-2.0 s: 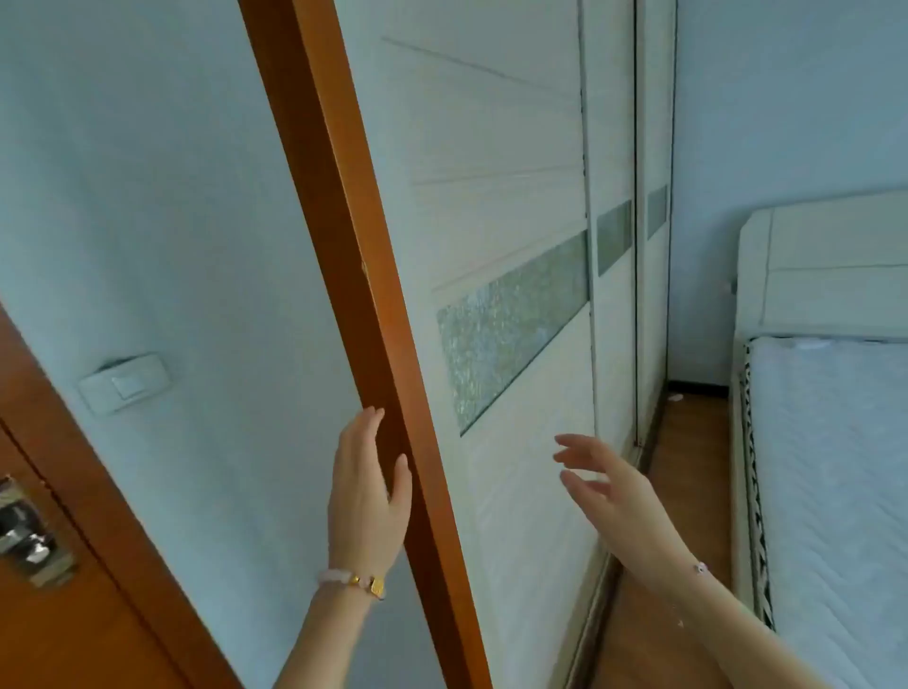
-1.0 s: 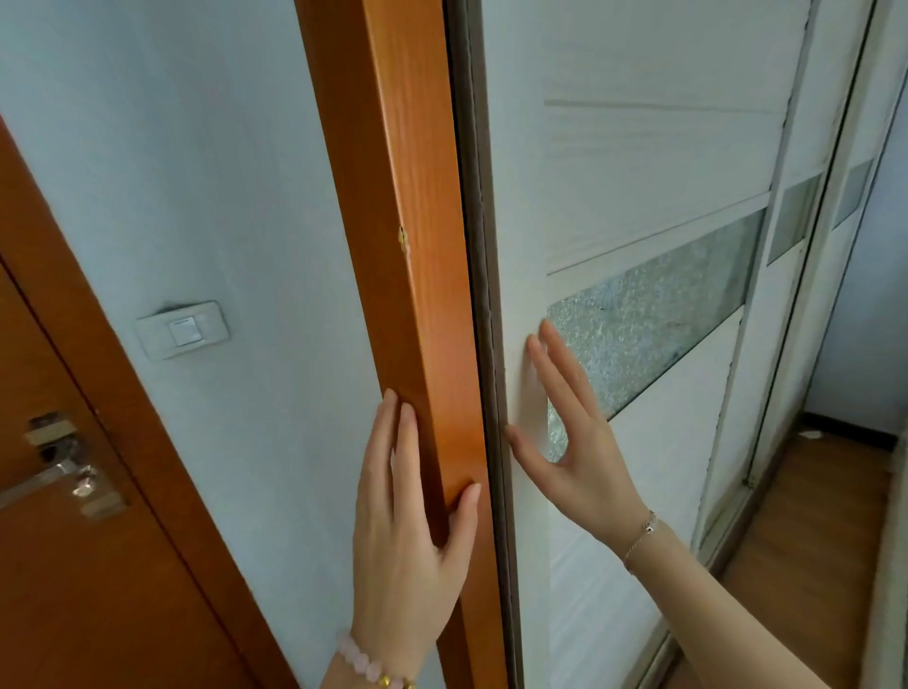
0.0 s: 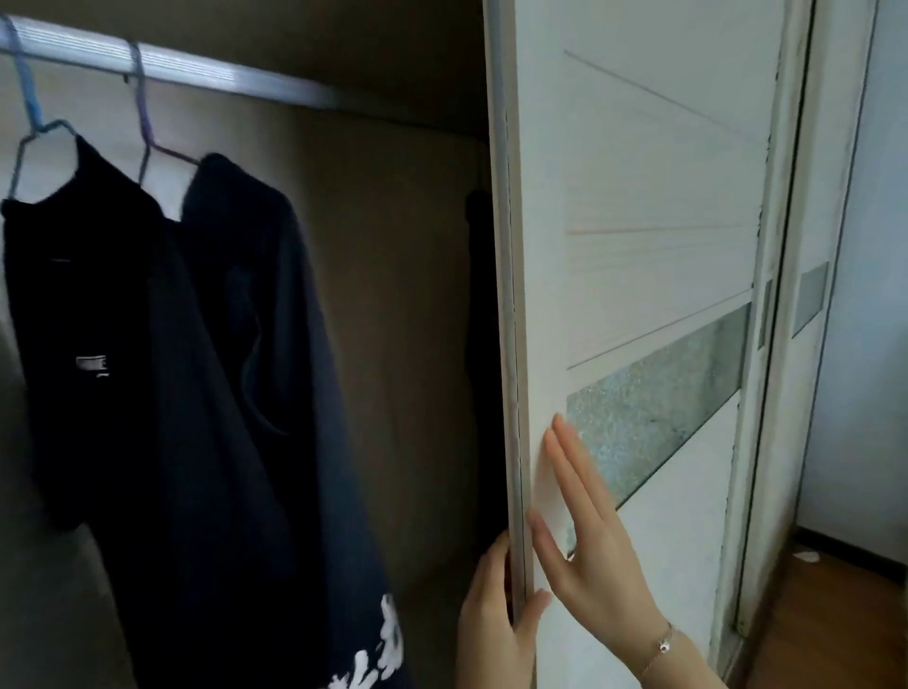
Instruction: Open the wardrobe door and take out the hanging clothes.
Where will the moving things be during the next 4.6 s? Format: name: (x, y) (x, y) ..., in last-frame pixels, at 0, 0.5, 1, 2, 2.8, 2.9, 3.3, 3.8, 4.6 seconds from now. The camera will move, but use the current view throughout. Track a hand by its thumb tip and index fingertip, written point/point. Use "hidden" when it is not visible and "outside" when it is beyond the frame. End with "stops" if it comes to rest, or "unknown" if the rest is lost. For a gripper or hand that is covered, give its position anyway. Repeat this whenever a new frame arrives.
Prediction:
white sliding wardrobe door: (653, 398) (715, 362) (731, 343) (722, 170) stops
black drawstring pants on hanger: (484, 355) (484, 355) (484, 355) (494, 327) (481, 280) (481, 275) (484, 267) (478, 398) outside
gray cat T-shirt on hanger: hidden (549, 364) (549, 364) (546, 341) (541, 290) (541, 284) (552, 273) (576, 383) (652, 681)
left hand: (565, 614)/(527, 525) (639, 509)/(620, 469) (677, 463)/(648, 439) (508, 207)/(483, 200) (479, 214)/(483, 197) (476, 211)/(485, 195) (471, 181)/(465, 173) (479, 372)/(483, 339) (489, 620)/(487, 578)
right hand: (527, 505)/(542, 424) (627, 437)/(638, 379) (660, 407)/(675, 355) (509, 224)/(504, 220) (531, 200)/(536, 197) (531, 197)/(538, 192) (546, 188)/(533, 181) (585, 342)/(562, 323) (677, 637)/(657, 603)

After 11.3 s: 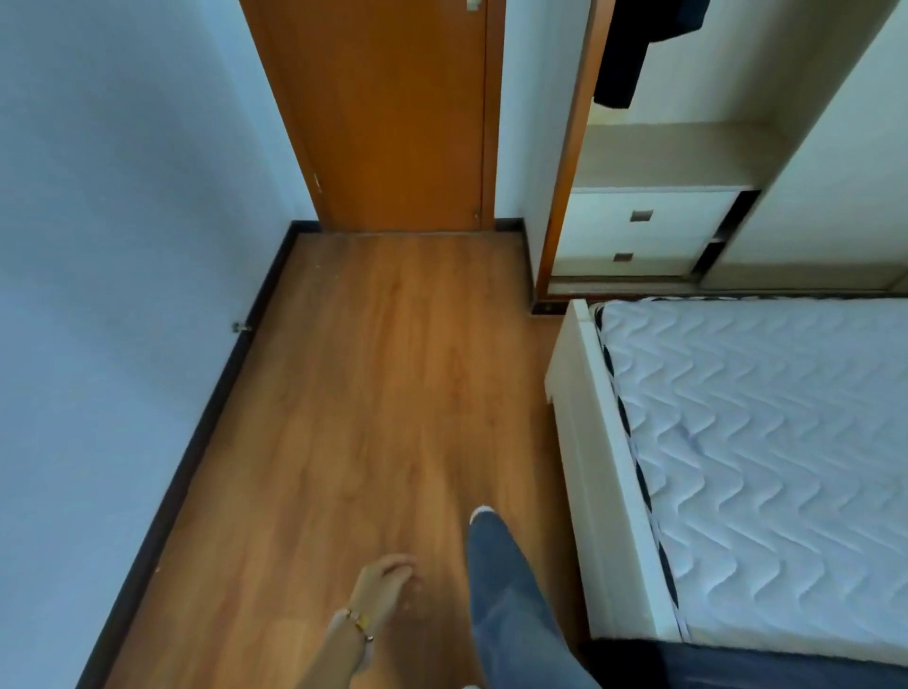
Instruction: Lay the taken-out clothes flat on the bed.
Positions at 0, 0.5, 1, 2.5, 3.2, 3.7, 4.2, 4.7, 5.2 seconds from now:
black Li-Ning T-shirt on hanger: (620, 50) (620, 50) (620, 50) outside outside (642, 46) (668, 122) (620, 176) (594, 215)
navy printed shorts on hanger: (678, 17) (678, 17) (678, 17) outside outside (733, 10) (769, 116) (639, 222) (531, 257)

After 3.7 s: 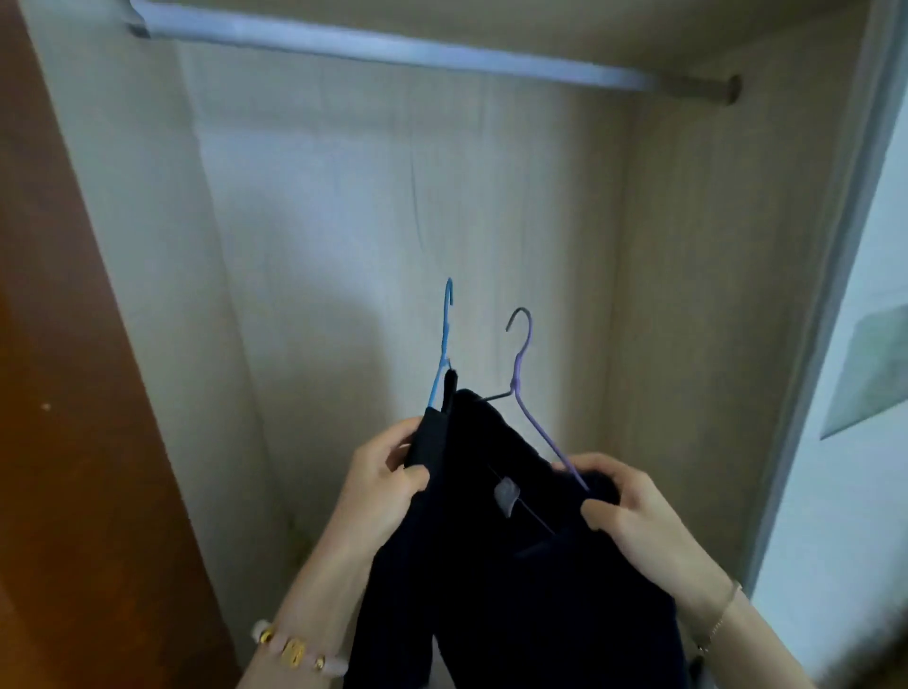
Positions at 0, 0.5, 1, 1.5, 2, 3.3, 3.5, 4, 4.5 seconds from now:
black Li-Ning T-shirt on hanger: (397, 582) outside outside hidden hidden hidden hidden outside outside
navy printed shorts on hanger: (546, 582) outside hidden hidden hidden hidden hidden hidden hidden
left hand: (417, 485)/(451, 427) outside/(576, 661) outside unknown
right hand: (588, 522)/(546, 480) outside unknown

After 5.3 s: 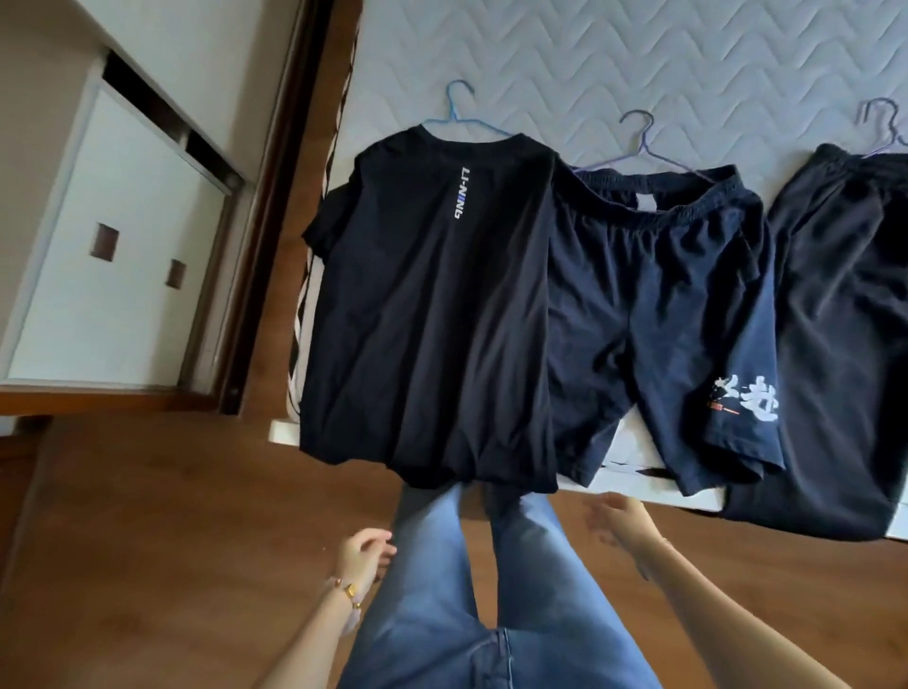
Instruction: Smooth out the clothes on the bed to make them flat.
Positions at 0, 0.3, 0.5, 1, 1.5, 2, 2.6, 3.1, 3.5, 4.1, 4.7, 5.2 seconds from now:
black Li-Ning T-shirt on hanger: (433, 313) (433, 313) (448, 305) (448, 312) (452, 314) (439, 319) (428, 265) (413, 262) (416, 263) (423, 271) (453, 273) (442, 279)
left hand: (378, 545)/(393, 545) (334, 464)/(333, 448) (316, 438)/(307, 431) (287, 433)/(291, 423) (309, 445)/(306, 439) (312, 290)/(317, 288) (320, 217)/(319, 216) (279, 174)/(282, 187) (271, 201)/(280, 203) (290, 205)/(290, 201) (524, 187)/(538, 169) (475, 195)/(490, 192)
right hand: (595, 515)/(580, 510) (559, 460)/(564, 444) (538, 451)/(554, 438) (577, 467)/(573, 482) (590, 463)/(598, 455) (486, 303)/(483, 292) (354, 185)/(348, 164) (341, 167)/(347, 170) (347, 155)/(356, 157) (443, 163)/(437, 158) (565, 263)/(565, 262) (520, 281)/(527, 277)

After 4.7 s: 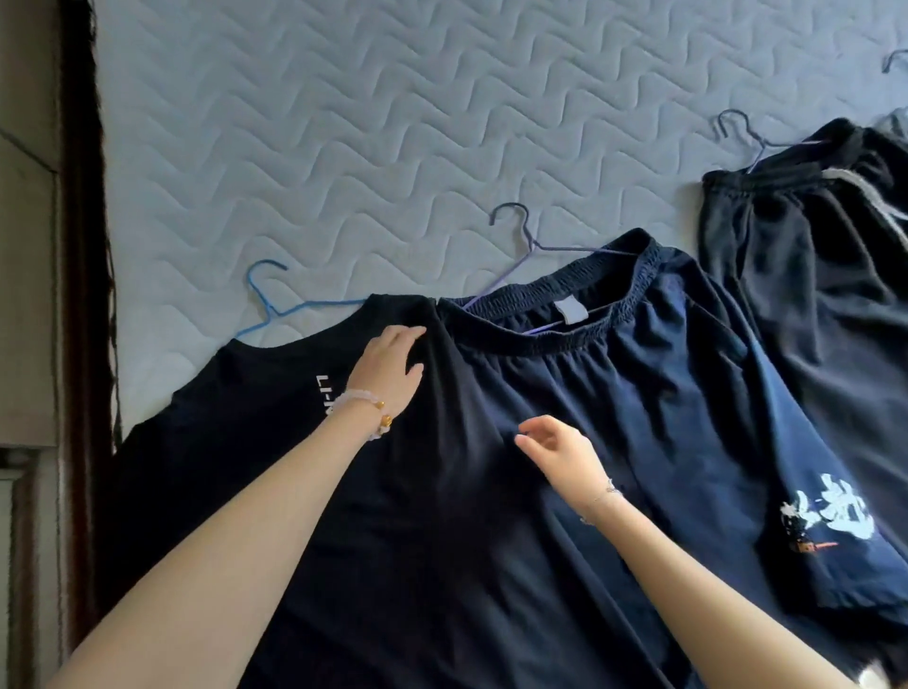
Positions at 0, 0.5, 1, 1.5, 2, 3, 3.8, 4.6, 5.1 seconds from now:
black Li-Ning T-shirt on hanger: (369, 540) (356, 558) (336, 601) (348, 573) (398, 516) (412, 549) (408, 545) (433, 565) (461, 520)
left hand: (416, 360)/(423, 325) (353, 394)/(373, 382) (331, 418)/(351, 393) (389, 363)/(396, 359) (384, 287)/(380, 290) (408, 338)/(441, 303) (419, 353)/(417, 349) (443, 357)/(458, 325) (458, 293)/(455, 297)
right hand: (517, 438)/(516, 433) (473, 501)/(479, 492) (452, 519)/(465, 479) (519, 425)/(511, 427) (610, 329)/(607, 340) (547, 549)/(522, 533) (601, 399)/(593, 403) (626, 430)/(625, 398) (635, 335)/(632, 335)

